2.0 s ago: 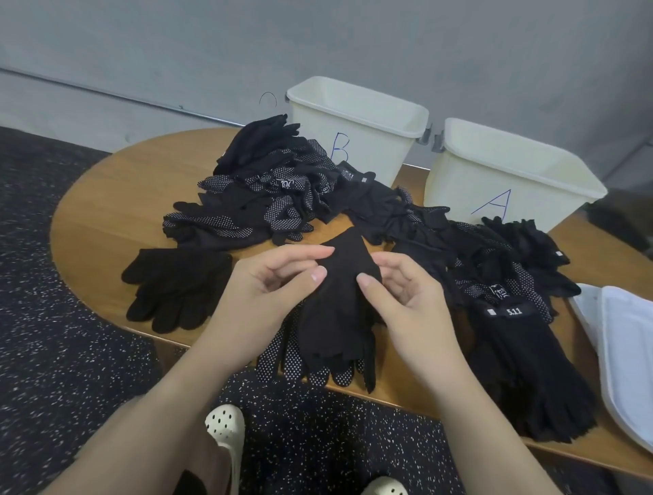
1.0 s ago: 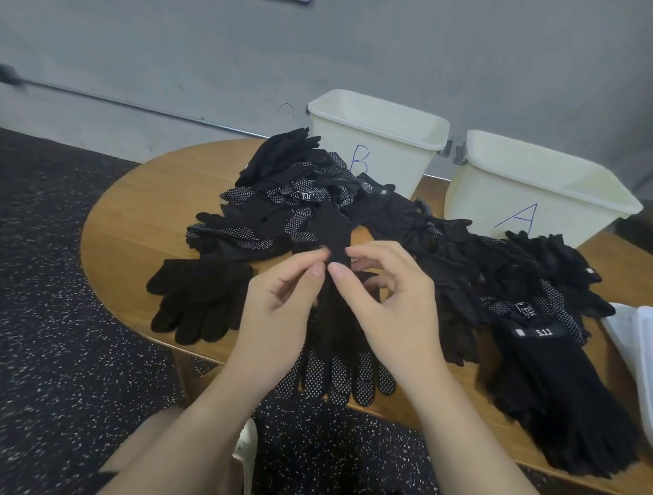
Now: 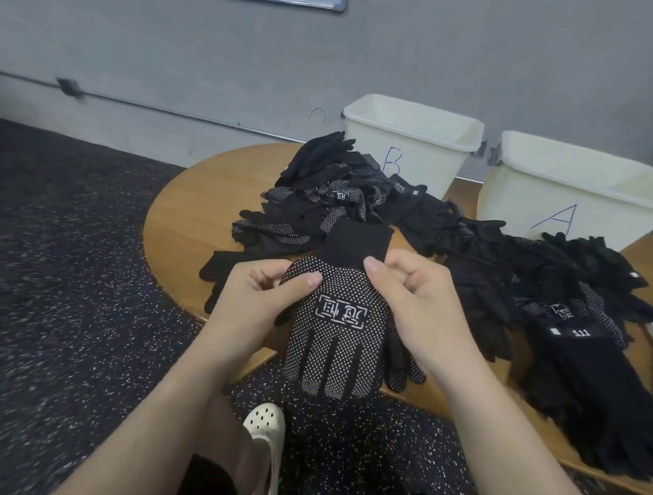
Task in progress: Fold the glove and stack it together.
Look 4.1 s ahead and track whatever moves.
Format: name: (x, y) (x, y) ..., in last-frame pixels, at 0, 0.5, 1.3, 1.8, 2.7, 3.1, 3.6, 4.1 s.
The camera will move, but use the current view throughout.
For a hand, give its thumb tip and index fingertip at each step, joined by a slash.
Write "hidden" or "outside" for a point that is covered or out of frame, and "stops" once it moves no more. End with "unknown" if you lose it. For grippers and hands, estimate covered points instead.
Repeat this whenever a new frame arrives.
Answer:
black glove with white grip dots: (340, 311) (335, 298) (336, 297) (334, 296) (338, 306) stops
left hand: (316, 275)/(323, 281) (300, 270)/(304, 278) (295, 274)/(293, 266) (292, 281)/(292, 271) (356, 330)/(344, 269) (358, 349)/(336, 273) (363, 323)/(348, 269) (359, 311)/(342, 262)
right hand: (368, 257)/(377, 290) (357, 258)/(360, 274) (357, 265)/(360, 268) (359, 263)/(363, 254) (351, 285)/(353, 254) (349, 282)/(354, 250) (381, 246)/(375, 229) (308, 235)/(306, 214)

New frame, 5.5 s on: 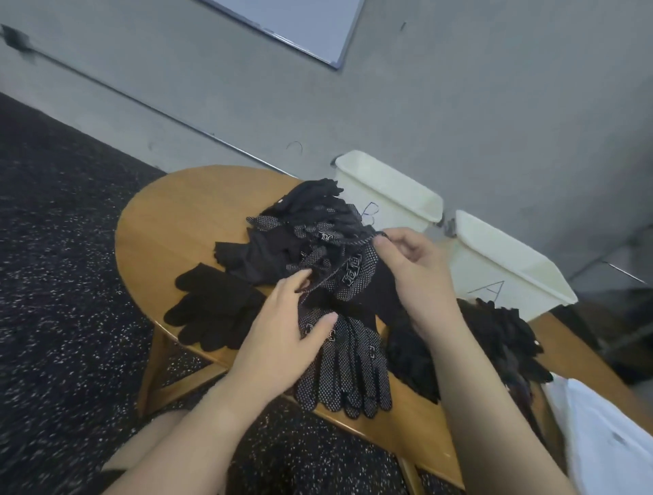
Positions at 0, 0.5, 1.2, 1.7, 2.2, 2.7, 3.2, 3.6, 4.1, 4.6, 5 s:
black glove with white grip dots: (347, 274) (345, 330) (374, 321) (398, 302) (414, 316) (426, 352) (347, 350) (337, 328) (320, 326) (314, 326) (313, 328)
left hand: (345, 309)/(315, 269) (309, 288)/(298, 263) (342, 335)/(353, 315) (355, 319)/(351, 294) (359, 315)/(357, 278) (382, 357)/(359, 362) (318, 331)/(317, 338) (306, 308)/(309, 311) (284, 307)/(281, 308) (271, 312)/(263, 317) (266, 308)/(263, 315)
right hand: (374, 237)/(370, 241) (354, 310)/(353, 316) (366, 290)/(362, 293) (390, 311)/(371, 304) (402, 301)/(412, 330) (416, 322)/(410, 319) (341, 330)/(334, 315) (335, 295)/(340, 287) (319, 287)/(324, 286) (313, 288)/(318, 283) (325, 288)/(329, 276)

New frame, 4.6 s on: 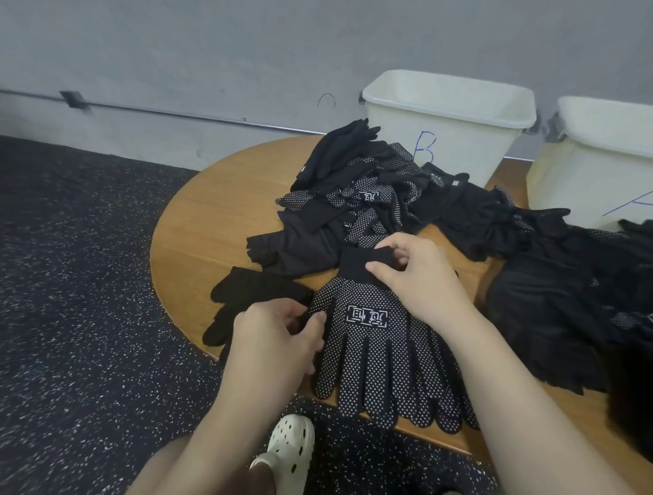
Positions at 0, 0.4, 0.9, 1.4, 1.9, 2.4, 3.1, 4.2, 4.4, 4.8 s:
black glove with white grip dots: (365, 327) (364, 327) (351, 318) stops
black fingerless 5.11 glove: (298, 246) (298, 246) (298, 246) (298, 246) (298, 246) (298, 246) (292, 243) (468, 286) (510, 314) (552, 371)
left hand: (318, 308)/(312, 314) (309, 306)/(309, 315) (331, 307)/(342, 288) (385, 334)/(378, 284) (392, 360)/(364, 291) (342, 310)/(331, 279) (296, 283)/(263, 240) (457, 340)/(436, 300) (497, 333)/(447, 252) (532, 329)/(535, 309)
right hand: (368, 264)/(372, 257) (381, 262)/(383, 245) (364, 316)/(365, 267) (389, 335)/(408, 265) (400, 315)/(405, 267) (364, 291)/(372, 258) (310, 256)/(304, 250) (510, 266)/(492, 261) (566, 277)/(538, 289) (563, 316)/(556, 342)

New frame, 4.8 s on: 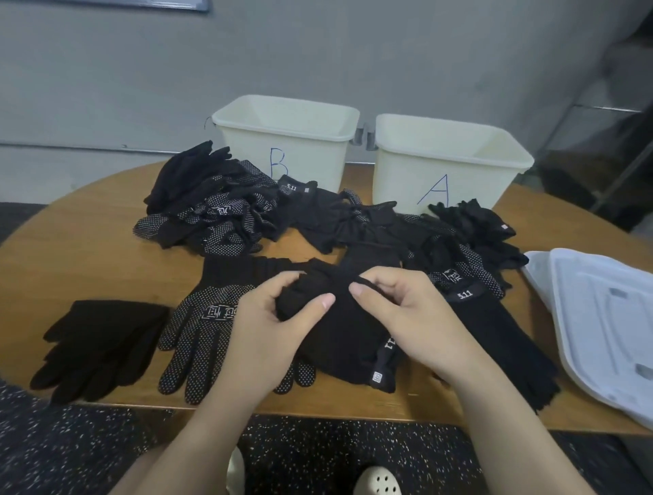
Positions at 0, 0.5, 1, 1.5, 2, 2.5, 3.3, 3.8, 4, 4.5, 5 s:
black fingerless 5.11 glove: (342, 327) (323, 282) (335, 305) (348, 284) (365, 285) (366, 296) (365, 289) (369, 296) (369, 299) (363, 296) (356, 299)
left hand: (330, 298)/(329, 281) (291, 261)/(293, 252) (319, 289)/(322, 274) (326, 259)/(334, 262) (348, 269)/(345, 274) (352, 284)/(331, 256) (353, 273)/(342, 265) (347, 284)/(341, 273) (348, 289)/(344, 286) (357, 266)/(334, 263) (354, 267)/(342, 248)
right hand: (353, 283)/(353, 304) (364, 281)/(354, 275) (366, 266)/(347, 265) (370, 253)/(364, 263) (382, 262)/(388, 260) (375, 285)/(392, 271) (380, 257)/(388, 258) (380, 265)/(392, 267) (379, 272)/(392, 272) (373, 265)/(391, 263) (370, 270)/(387, 265)

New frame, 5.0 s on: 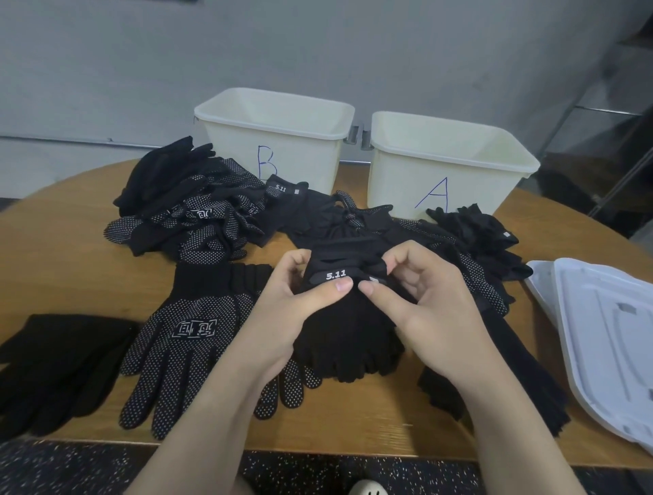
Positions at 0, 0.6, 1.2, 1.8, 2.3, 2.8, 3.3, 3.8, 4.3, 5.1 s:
black fingerless 5.11 glove: (347, 322) (349, 324) (355, 328) (337, 331) (308, 367) (344, 357) (520, 365) (555, 373) (595, 356) hidden
left hand: (346, 283)/(333, 259) (345, 279)/(333, 261) (347, 284)/(337, 268) (330, 282)/(325, 259) (282, 271)/(289, 291) (323, 283)/(316, 274) (481, 381)/(483, 426) (550, 435)/(521, 468) (536, 376)/(514, 408) (481, 310)/(491, 303)
right hand: (363, 286)/(382, 281) (359, 282)/(382, 284) (351, 286)/(373, 252) (343, 288)/(350, 280) (300, 328)/(307, 337) (365, 311)/(349, 299) (542, 321)/(514, 306) (556, 326)/(536, 321) (622, 311)/(602, 299) (537, 337)/(517, 304)

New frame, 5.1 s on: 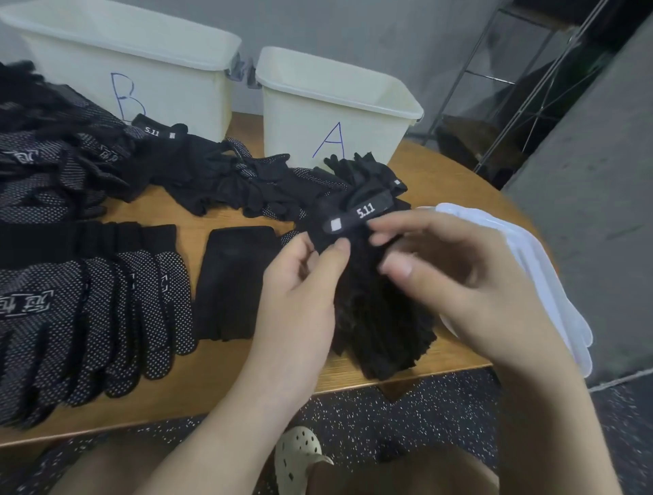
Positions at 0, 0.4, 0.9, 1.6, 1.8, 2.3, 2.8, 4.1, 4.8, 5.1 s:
black fingerless 5.11 glove: (375, 281) (387, 286) (377, 299) (373, 298) (343, 308) (343, 308) (343, 308) hidden hidden hidden
black fingerless glove: (18, 87) (18, 87) (18, 87) (18, 87) (18, 87) (18, 87) (18, 87) (18, 87) outside outside
left hand: (348, 243)/(361, 237) (348, 255)/(366, 237) (331, 264)/(325, 253) (335, 260)/(335, 224) (342, 286)/(344, 239) (328, 305)/(330, 250) (228, 323)/(228, 269) (75, 305)/(58, 246) (87, 293)/(73, 238) (75, 295)/(65, 239)
right hand: (386, 258)/(375, 231) (401, 250)/(382, 257) (382, 264)/(389, 268) (385, 262)/(384, 238) (353, 283)/(348, 238) (343, 291)/(347, 245) (276, 274)/(272, 233) outside outside outside

